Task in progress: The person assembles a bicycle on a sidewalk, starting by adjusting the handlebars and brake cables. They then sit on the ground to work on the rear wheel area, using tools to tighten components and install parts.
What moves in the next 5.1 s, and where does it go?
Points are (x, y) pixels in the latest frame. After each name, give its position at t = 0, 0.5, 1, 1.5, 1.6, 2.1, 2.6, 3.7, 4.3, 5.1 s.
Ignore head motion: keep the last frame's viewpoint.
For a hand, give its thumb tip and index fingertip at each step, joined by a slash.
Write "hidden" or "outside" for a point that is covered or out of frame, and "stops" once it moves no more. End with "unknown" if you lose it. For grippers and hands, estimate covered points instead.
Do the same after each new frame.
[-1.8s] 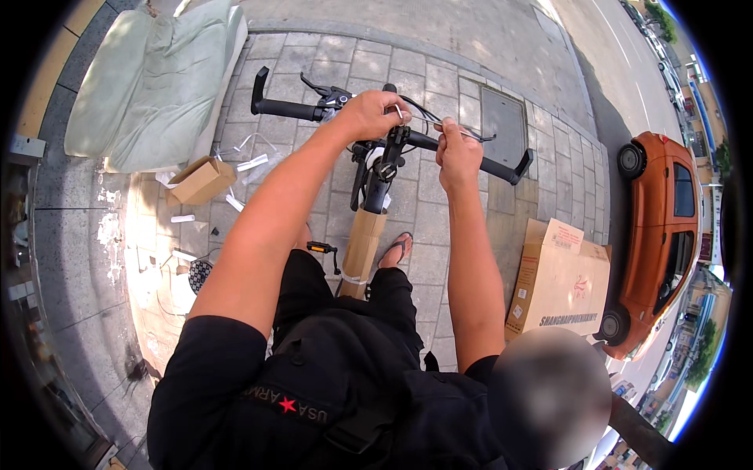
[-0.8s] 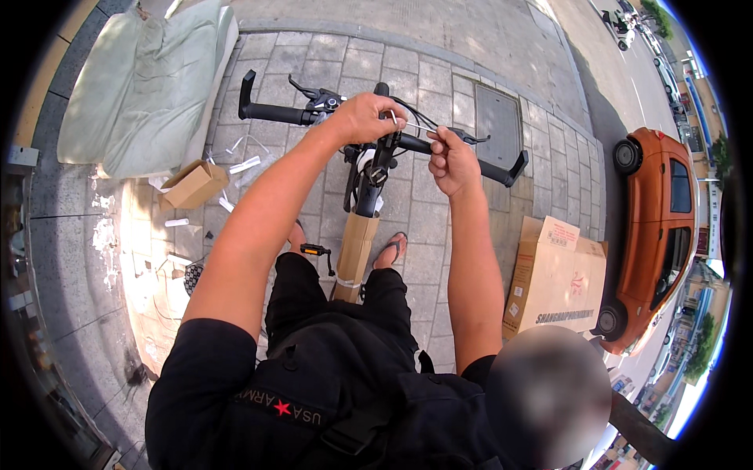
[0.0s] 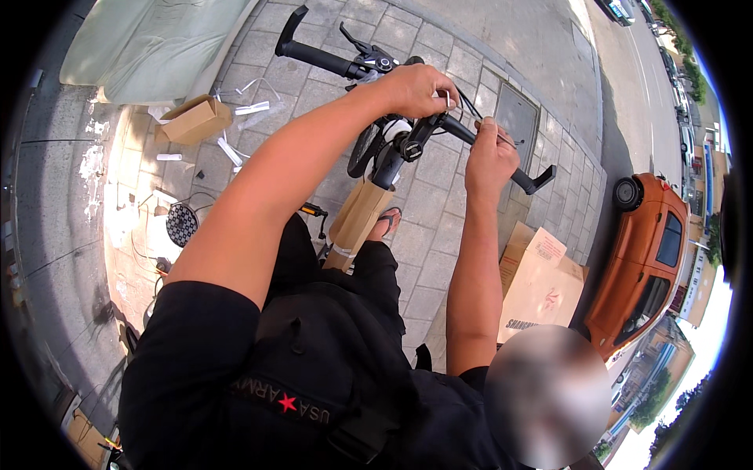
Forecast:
black bicycle with cardboard-wrapped frame: (359, 217) (359, 217) (358, 209) (369, 194) (370, 190) (374, 173) (372, 174) (371, 184) (362, 195) (366, 189)
long silver hex key: (492, 129) (473, 117) (318, 32) hidden hidden hidden hidden hidden hidden outside
silver L-shaped hex key: (447, 100) hidden hidden hidden hidden hidden hidden hidden hidden outside
left hand: (451, 106)/(450, 101) (448, 70)/(456, 91) (319, 35)/(328, 23) (339, 27)/(354, 15) (343, 21)/(354, 12) (346, 7)/(350, 4) outside outside outside outside
right hand: (488, 120)/(477, 127) (470, 116)/(468, 110) (503, 167)/(518, 132) (508, 139)/(514, 107) (509, 130)/(514, 100) (514, 108)/(518, 101) (512, 108)/(517, 86) (505, 151)/(520, 142) (493, 179)/(510, 168) (501, 165)/(509, 158)

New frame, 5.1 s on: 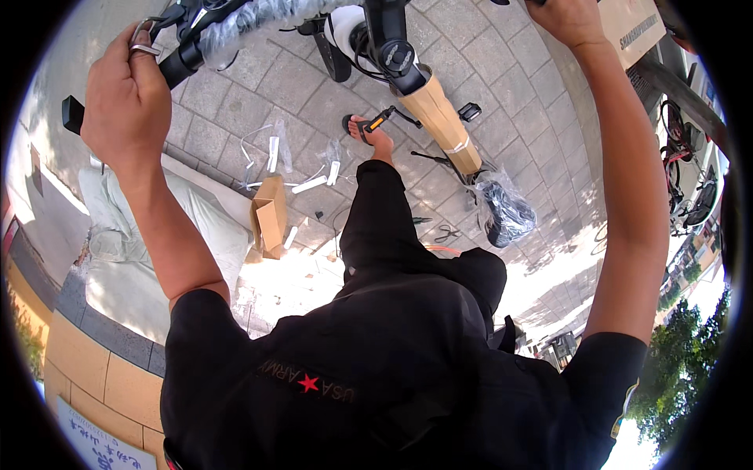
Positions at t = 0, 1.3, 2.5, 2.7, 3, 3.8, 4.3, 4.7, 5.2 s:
black bicycle with cardboard-wrapped frame: (441, 121) (425, 104) (478, 183) (484, 195) (489, 204) (470, 160) (481, 189) stops
long silver hex key: (144, 49) hidden hidden hidden hidden hidden (405, 211) (384, 171) (386, 160)
silver L-shaped hex key: (146, 53) hidden hidden hidden hidden hidden (401, 211) (379, 173) (382, 160)
white plastic tool caddy: hidden (424, 293) (424, 293) (424, 293) (424, 293) (424, 293) (411, 294) (413, 286) (412, 284)
left hand: (137, 42)/(141, 21) (194, 150)/(183, 140) (276, 217)/(262, 195) (267, 219)/(256, 202) (284, 243)/(260, 218) unknown
right hand: outside (487, 206)/(510, 184) (507, 232)/(531, 226) (509, 235)/(533, 230) (518, 239)/(540, 235) (494, 271)/(514, 276) (425, 281)/(429, 284) (408, 289)/(410, 292) (413, 295)/(413, 299)

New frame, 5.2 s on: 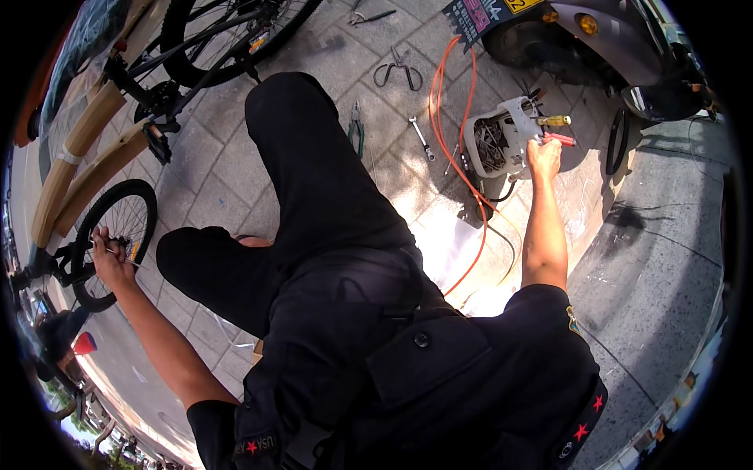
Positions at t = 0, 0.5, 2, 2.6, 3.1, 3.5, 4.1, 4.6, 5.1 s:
long silver hex key: (121, 256) (132, 241) (136, 228) (170, 179) (166, 131) (308, 3) (302, 15) (279, 26) (290, 24)
silver L-shaped hex key: (125, 258) (135, 243) (146, 232) (184, 202) (180, 210) (167, 189) (168, 175) (165, 172) (161, 185)
white plastic tool caddy: (504, 141) (501, 139) (331, 51) (298, 58) stops
left hand: (97, 236)/(98, 225) (98, 218)/(103, 207) (109, 219)/(115, 200) (157, 153)/(182, 159) (165, 156)/(186, 161) (140, 161)/(151, 150) (142, 156)/(149, 140) (137, 156)/(148, 138) (135, 164)/(144, 154)
right hand: (536, 141)/(548, 142) (528, 146)/(541, 149) (354, 39)/(354, 25) (158, 140)/(160, 135) (170, 99)/(175, 94) outside (305, 6)/(311, 3) (284, 9)/(295, 7) (296, 19)/(306, 19)

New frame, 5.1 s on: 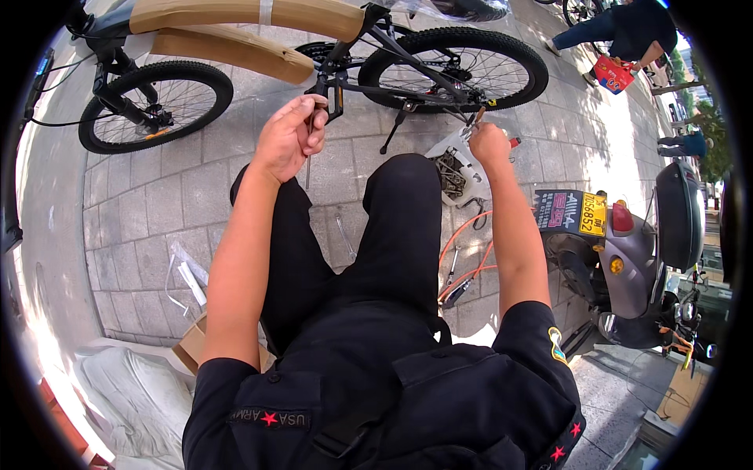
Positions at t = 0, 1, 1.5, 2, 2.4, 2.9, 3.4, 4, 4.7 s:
silver L-shaped hex key: (311, 143) (368, 122) (381, 113) (498, 148) (492, 145) (470, 135) hidden hidden hidden
left hand: (309, 98)/(324, 102) (361, 118)/(368, 110) (347, 119)/(346, 102) (342, 135)/(342, 122) (339, 139)/(338, 128) (336, 139)/(335, 128) (339, 127)/(340, 121) (344, 200)/(337, 197) (338, 217)/(330, 214)
right hand: (477, 128)/(479, 132) (398, 109)/(393, 126) (422, 112)/(419, 122) (505, 149)/(503, 150) (494, 148)/(495, 149) (471, 142)/(473, 148) (450, 217)/(452, 218) (504, 111)/(498, 107) (414, 134)/(420, 138)

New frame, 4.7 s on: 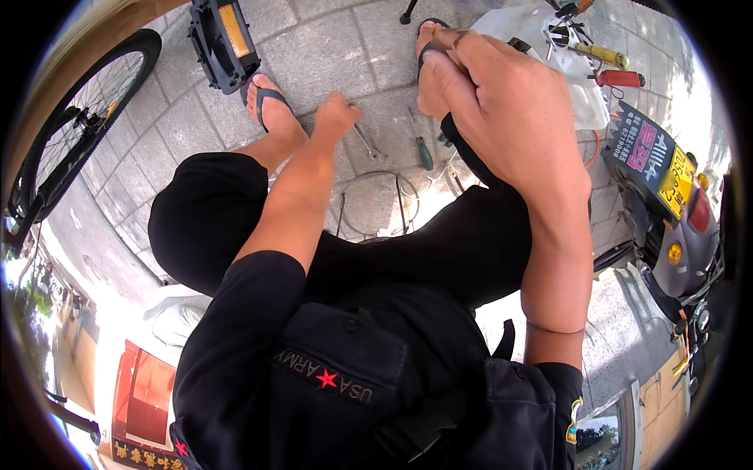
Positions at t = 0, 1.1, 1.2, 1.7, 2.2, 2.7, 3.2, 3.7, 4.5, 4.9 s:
large silver wrench: (364, 139) (697, 210) (688, 178) (632, 108) (610, 103) hidden hidden hidden hidden hidden
small silver wrench: (505, 166) (505, 166) (505, 166) (505, 166) (505, 166) (505, 166) (505, 166) (505, 166) (505, 166) (531, 163)
green-handled pliers: (446, 139) (446, 139) (446, 139) (446, 139) (446, 139) (446, 139) (467, 109) (475, 131) (495, 62) (495, 62)
left hand: (353, 112)/(343, 108) (424, 82)/(425, 18) (374, 74)/(375, 30) (382, 105)/(379, 69) (367, 102)/(364, 72) (332, 108)/(331, 77) (348, 110)/(346, 76) (353, 105)/(349, 75) (313, 94)/(306, 73) (374, 96)/(370, 68)
right hand: (451, 65)/(467, 64) (684, 212)/(675, 185) (682, 192)/(676, 175) (641, 117)/(638, 110) (612, 103)/(612, 95) (460, 136)/(470, 138) (434, 121)/(455, 126) (466, 127)/(457, 126) (501, 166)/(505, 164) (523, 165)/(524, 158)

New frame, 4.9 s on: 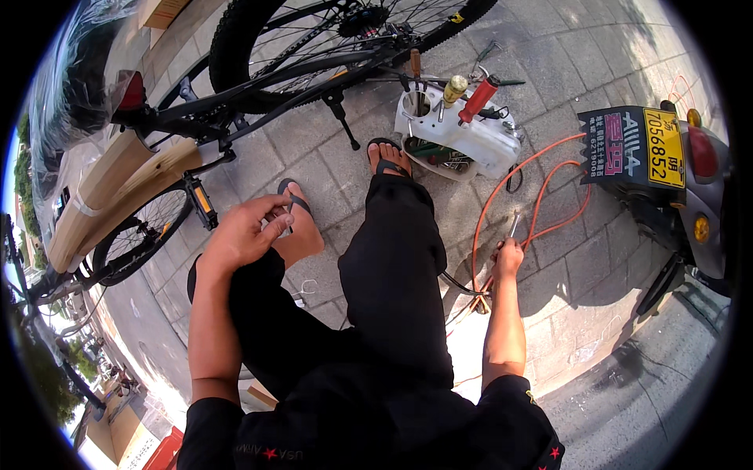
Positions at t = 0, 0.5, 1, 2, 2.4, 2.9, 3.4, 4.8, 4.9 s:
small silver wrench: (513, 229) (476, 55) (436, 47) hidden hidden hidden hidden hidden hidden
dark-handled cable cutters: (488, 70) (488, 70) (488, 70) (488, 70) (488, 70) (498, 104) hidden (235, 158) (243, 159)
left hand: (288, 221)/(287, 202) (279, 227)/(282, 206) (273, 236)/(274, 214) (275, 240)/(275, 216) (274, 250)/(273, 231) (280, 238)/(278, 220) (298, 224)/(299, 201) (239, 211)/(233, 193) (248, 213)/(252, 196)
right hand: (509, 234)/(511, 227) (509, 62)/(516, 66) (451, 49)/(454, 47) (494, 67)/(493, 67) (516, 97)/(507, 86) (506, 124)/(506, 116) (572, 152)/(593, 148) (235, 212)/(247, 212) (226, 221)/(236, 212)

